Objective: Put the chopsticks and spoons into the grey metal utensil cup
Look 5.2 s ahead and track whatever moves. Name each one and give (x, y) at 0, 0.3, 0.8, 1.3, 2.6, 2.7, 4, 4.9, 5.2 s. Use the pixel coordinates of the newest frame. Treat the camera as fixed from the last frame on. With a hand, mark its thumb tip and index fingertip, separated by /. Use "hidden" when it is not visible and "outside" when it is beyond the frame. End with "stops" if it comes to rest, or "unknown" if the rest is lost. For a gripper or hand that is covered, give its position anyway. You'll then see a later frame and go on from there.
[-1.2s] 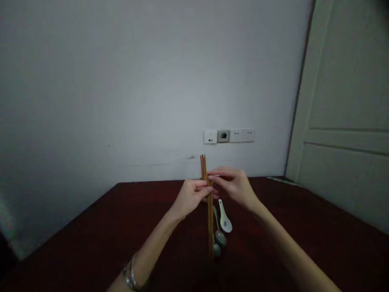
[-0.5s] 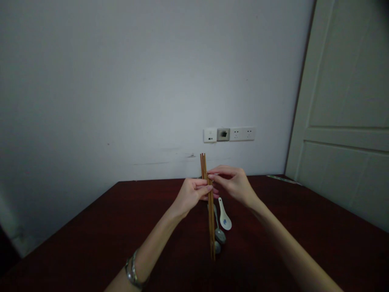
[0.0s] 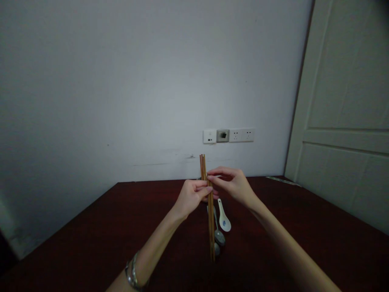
bunch of wooden chopsticks: (211, 219) (207, 218) (206, 215) (207, 208) (213, 151) (211, 154) (206, 171) stops
left hand: (216, 187)/(218, 190) (211, 184)/(213, 185) (211, 184)/(213, 188) (213, 187)/(216, 190) (177, 192)/(178, 192) stops
right hand: (211, 179)/(208, 175) (216, 177)/(208, 173) (207, 211)/(200, 208) (207, 206)/(201, 209) (212, 148)/(212, 150) (211, 150)/(211, 153) (205, 170)/(204, 172) (205, 173)/(205, 174) (208, 174)/(208, 173)

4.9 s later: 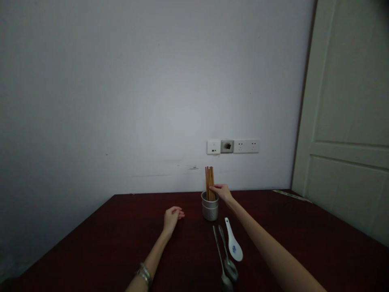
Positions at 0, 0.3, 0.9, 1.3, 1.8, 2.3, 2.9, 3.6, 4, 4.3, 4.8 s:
slim round-bowled metal spoon: (220, 257) (220, 257) (220, 257) (220, 257) (220, 257) (221, 258) (221, 258) (222, 253) (217, 212) (217, 203) (214, 216)
left hand: (179, 210)/(181, 210) (180, 209)/(182, 210) (180, 209)/(182, 210) (182, 210)/(183, 211) (193, 225)/(197, 221) (217, 256)/(221, 254) (220, 260)/(223, 258) (219, 258)/(224, 256) (222, 225)/(225, 223) (223, 212)/(222, 210) (219, 216)/(219, 215)
right hand: (210, 187)/(209, 188) (214, 188)/(213, 187) (250, 226)/(246, 218) (251, 228)/(247, 221) stops

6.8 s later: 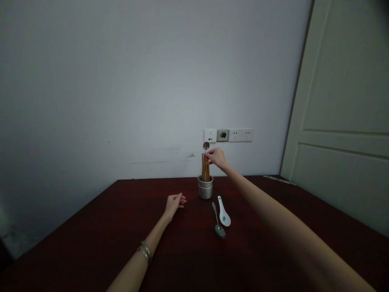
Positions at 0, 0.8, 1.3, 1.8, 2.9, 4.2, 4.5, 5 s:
slim round-bowled metal spoon: (207, 161) (201, 174) stops
right hand: (204, 154)/(204, 157) (200, 170)/(201, 173) (199, 174)/(201, 176) (200, 174)/(201, 175) (199, 174)/(201, 174) (223, 184)/(222, 186) (220, 189)/(220, 185) (218, 190)/(217, 186)

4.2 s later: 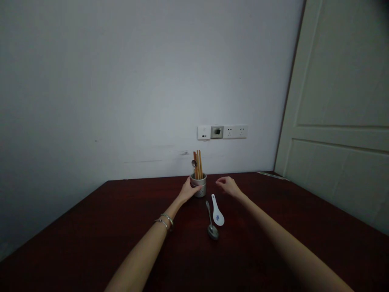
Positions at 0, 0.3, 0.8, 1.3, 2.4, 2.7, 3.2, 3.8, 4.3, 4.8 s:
large oval metal spoon: (210, 221) (210, 221) (210, 221) (210, 221) (210, 219) (210, 219) (209, 218) (207, 212) stops
left hand: (201, 187)/(196, 178) (200, 187)/(195, 177) (200, 192)/(194, 179) (193, 199)/(185, 184) unknown
right hand: (217, 182)/(216, 184) (214, 187)/(214, 183) (212, 188)/(211, 184) (222, 192)/(221, 191) (225, 213)/(223, 207) (226, 213)/(223, 207) (226, 214)/(223, 207) (227, 213)/(223, 207) (211, 176)/(209, 172) (204, 181)/(203, 178)

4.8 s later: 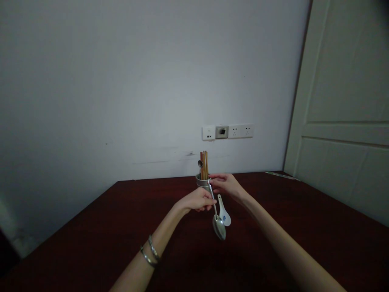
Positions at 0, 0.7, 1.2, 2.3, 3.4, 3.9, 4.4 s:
large oval metal spoon: (215, 210) (223, 184) (216, 180) (205, 187) (206, 192) (206, 165) (203, 169)
left hand: (219, 202)/(210, 208) (216, 209)/(212, 207) (202, 193)/(202, 200) (205, 182)/(203, 182) (209, 192)/(208, 195) (191, 190)/(191, 196) (184, 190)/(186, 196)
right hand: (209, 182)/(208, 178) (229, 166)/(229, 163) (233, 168)/(234, 166) (202, 210)/(205, 209) (209, 170)/(209, 172) (209, 148)/(209, 150) (203, 154)/(203, 156)

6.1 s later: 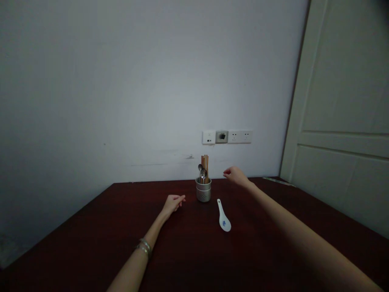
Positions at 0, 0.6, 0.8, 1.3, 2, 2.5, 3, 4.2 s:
white ceramic soup spoon: (223, 217) (223, 217) (223, 217) (223, 217) (223, 216) (224, 214) (207, 189) (199, 186)
left hand: (185, 195)/(185, 202) (178, 192)/(180, 198) (177, 191)/(177, 200) (210, 207)/(207, 214) (226, 205)/(219, 212) (227, 202)/(219, 207) (208, 176)/(203, 185) (199, 174)/(196, 183)
right hand: (224, 175)/(224, 176) (243, 209)/(241, 203) (243, 209)/(241, 204) (244, 209)/(242, 204) (246, 209)/(242, 204) (246, 209)/(242, 203) (246, 209)/(242, 204) (205, 199)/(203, 205)

